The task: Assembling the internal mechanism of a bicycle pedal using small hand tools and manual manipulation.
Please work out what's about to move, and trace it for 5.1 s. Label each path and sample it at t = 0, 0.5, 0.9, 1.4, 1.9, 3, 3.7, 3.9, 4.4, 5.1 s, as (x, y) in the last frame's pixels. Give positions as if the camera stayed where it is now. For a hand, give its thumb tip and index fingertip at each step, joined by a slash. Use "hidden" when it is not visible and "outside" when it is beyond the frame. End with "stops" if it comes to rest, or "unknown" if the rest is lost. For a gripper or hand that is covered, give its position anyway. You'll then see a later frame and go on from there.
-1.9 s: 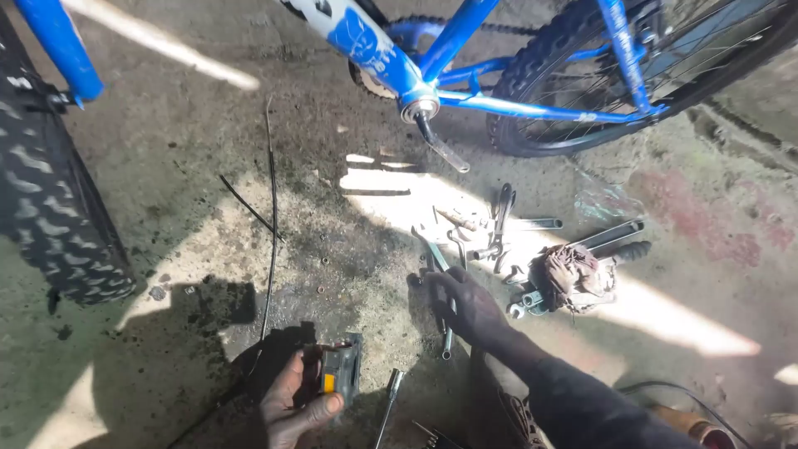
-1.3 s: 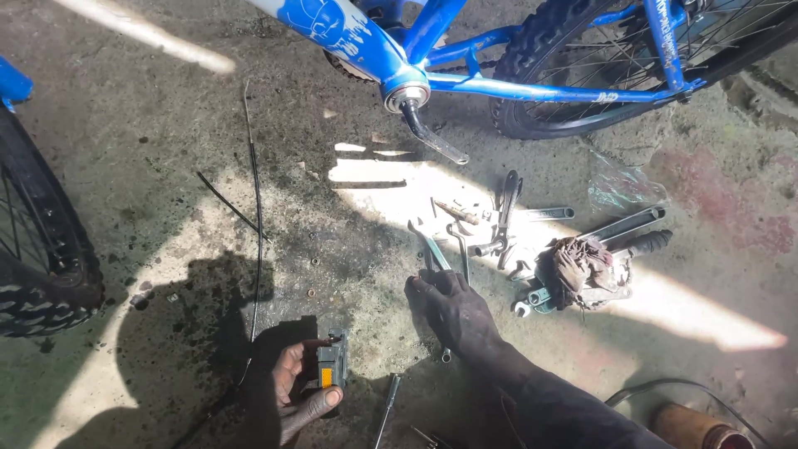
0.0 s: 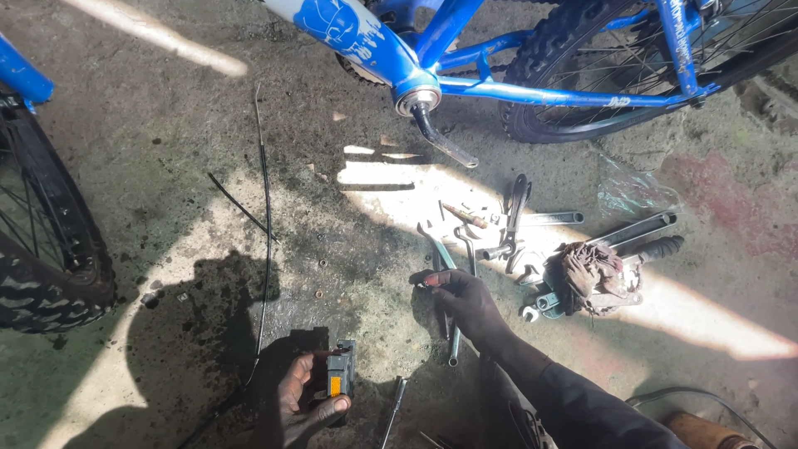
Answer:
black bicycle pedal with orange reflector: (338, 373) (338, 377) (340, 385) (339, 386) (345, 387) (342, 389) (343, 391) (342, 389) (342, 390) (294, 346)
left hand: (341, 404)/(333, 362) (341, 407)/(335, 362) (343, 417)/(340, 371) (345, 417)/(340, 372) (348, 421)/(346, 374) (347, 422)/(339, 375) (348, 423)/(342, 379) (347, 423)/(342, 379) (349, 421)/(341, 375) (301, 391)/(292, 330)
right hand: (434, 295)/(424, 291) (435, 293)/(433, 288) (438, 290)/(433, 288) (439, 287)/(434, 290) (450, 281)/(438, 284) (457, 281)/(446, 276) (462, 279)/(454, 281) (459, 276)/(450, 283) (449, 284)/(446, 286) (438, 281)/(422, 287)

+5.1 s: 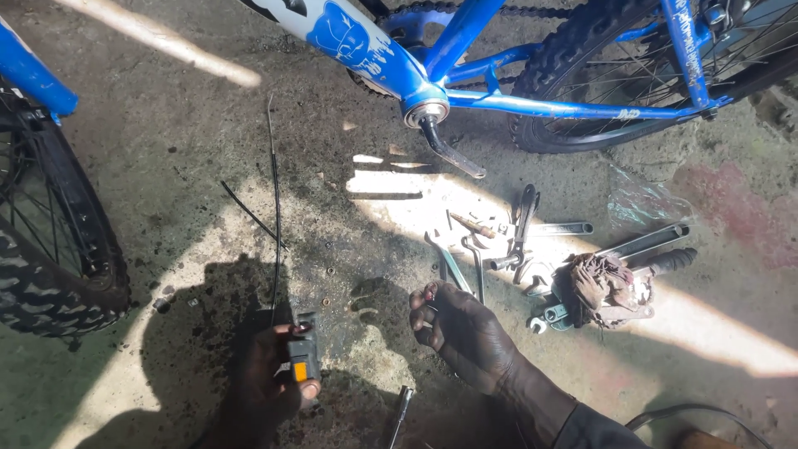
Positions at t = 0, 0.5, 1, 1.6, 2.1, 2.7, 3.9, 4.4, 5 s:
black bicycle pedal with orange reflector: (303, 352) (298, 351) (298, 357) (301, 355) (309, 361) (350, 376) (327, 378) stops
left hand: (309, 396)/(302, 336) (300, 394)/(288, 336) (304, 393)/(294, 339) (304, 395)/(294, 340) (317, 404)/(308, 347) (324, 348)/(321, 328) (340, 417)/(316, 336) (344, 419)/(321, 336) (351, 411)/(324, 337)
right hand: (447, 290)/(431, 296) (443, 293)/(439, 300) (445, 292)/(437, 297) (442, 297)/(434, 297) (429, 295)/(418, 289) (410, 314)/(393, 315) (376, 390)/(343, 373) (365, 403)/(328, 380) (355, 418)/(334, 391)

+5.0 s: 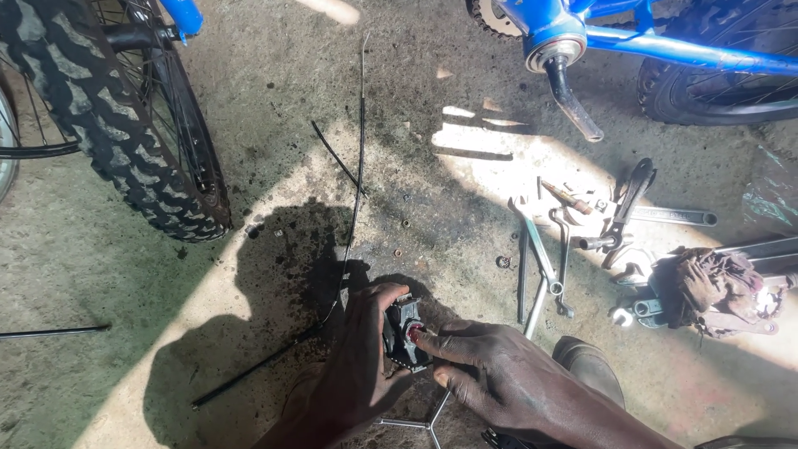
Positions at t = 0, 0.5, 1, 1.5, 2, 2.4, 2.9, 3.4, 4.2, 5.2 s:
black bicycle pedal with orange reflector: (407, 333) (398, 334) (396, 318) (381, 285) (417, 306) (434, 312) (433, 314) (431, 319) stops
left hand: (422, 367)/(405, 291) (413, 370)/(397, 291) (418, 355)/(394, 280) (403, 320)/(380, 257) (433, 350)/(413, 267) (433, 349)/(430, 269) (440, 343)/(426, 270) (434, 348)/(426, 273) (423, 357)/(426, 277) (433, 356)/(427, 277)
right hand: (435, 375)/(412, 345) (440, 373)/(416, 353) (525, 204)/(531, 178) (465, 353)/(459, 345) (504, 290)/(500, 274) (464, 355)/(447, 318) (456, 362)/(441, 322) (455, 378)/(438, 328) (458, 372)/(445, 331) (458, 383)/(441, 316)

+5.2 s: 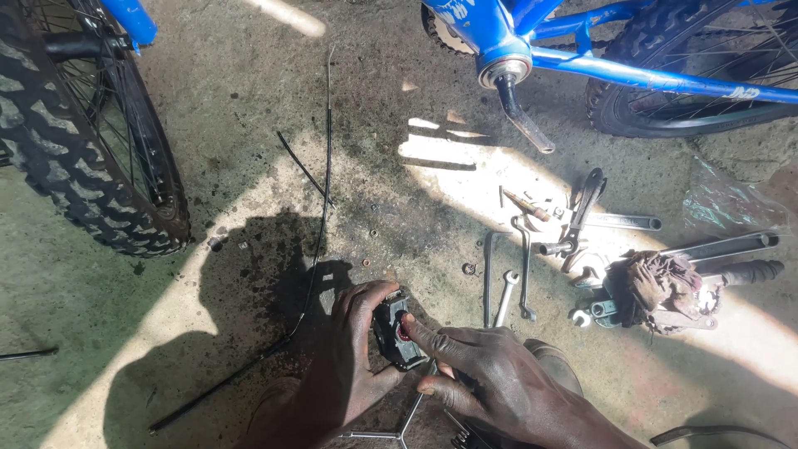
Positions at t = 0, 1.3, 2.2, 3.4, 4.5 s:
black bicycle pedal with orange reflector: (399, 331) (394, 330) (379, 339) outside (471, 370)
left hand: (401, 366)/(393, 287) (400, 368)/(388, 285) (399, 380)/(378, 298) outside/(749, 399) (477, 426)/(484, 325)
right hand: (423, 391)/(406, 325) (431, 393)/(419, 335) (457, 364)/(439, 327) outside (761, 443)/(770, 403)

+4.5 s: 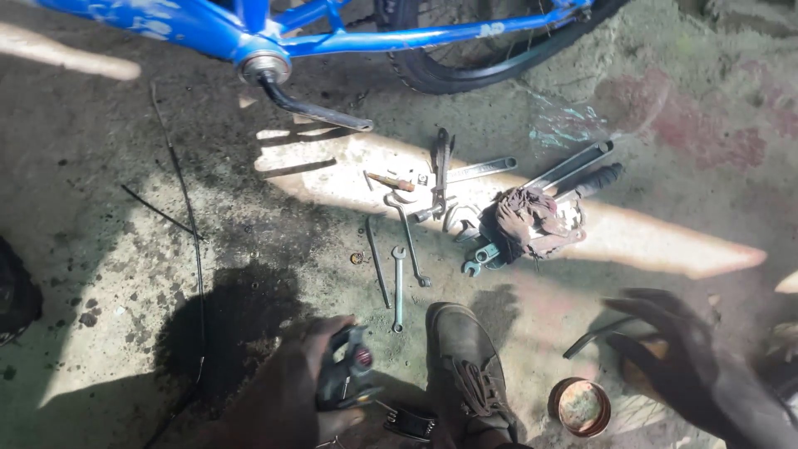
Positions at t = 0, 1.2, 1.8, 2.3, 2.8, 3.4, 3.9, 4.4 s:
black bicycle pedal with orange reflector: (347, 369) (224, 397) (230, 398) (231, 401) (232, 402) (232, 400) (230, 392) (228, 391)
left hand: (361, 421)/(353, 322) (249, 432)/(221, 357) (253, 431)/(226, 358) (253, 433)/(226, 360) (255, 433)/(229, 361) (250, 431)/(231, 359) (242, 428)/(227, 353) (250, 427)/(222, 352)
right hand: (619, 350)/(620, 314) (349, 302)/(336, 277) (347, 303)/(341, 277) (346, 301)/(343, 279) (343, 300)/(336, 278) (356, 281)/(352, 277) (339, 289)/(335, 277) (315, 311)/(313, 298)

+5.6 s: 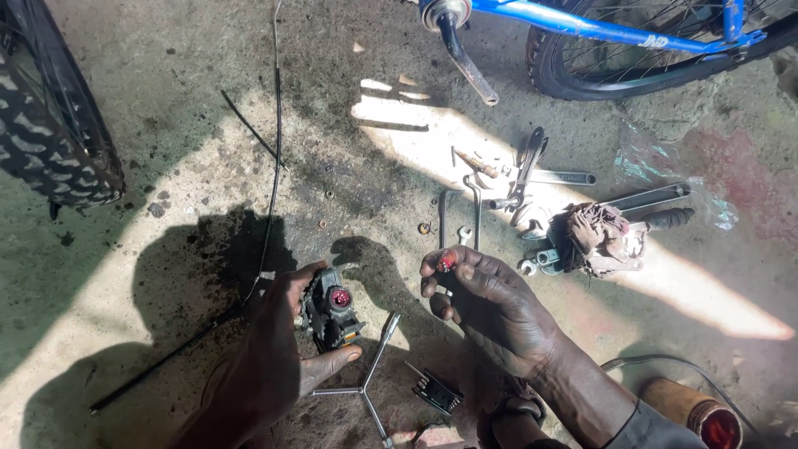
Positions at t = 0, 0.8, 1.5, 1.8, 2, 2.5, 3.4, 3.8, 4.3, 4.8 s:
black bicycle pedal with orange reflector: (332, 309) (331, 319) (322, 334) (321, 338) (320, 338) (329, 335) (337, 322) (333, 325) (337, 309) (331, 310)
left hand: (355, 358)/(324, 269) (354, 365)/(322, 277) (345, 382)/(316, 293) (345, 388)/(312, 295) (344, 387)/(312, 295) (352, 385)/(320, 292) (355, 364)/(326, 281) (374, 366)/(316, 283) (350, 322)/(316, 306) (350, 324)/(318, 305)
right hand: (458, 274)/(440, 265) (452, 297)/(451, 277) (447, 307)/(441, 291) (448, 300)/(438, 292) (448, 298)/(439, 289) (454, 293)/(442, 284) (418, 325)/(407, 310) (408, 322)/(375, 316) (420, 310)/(367, 304) (410, 323)/(358, 308)

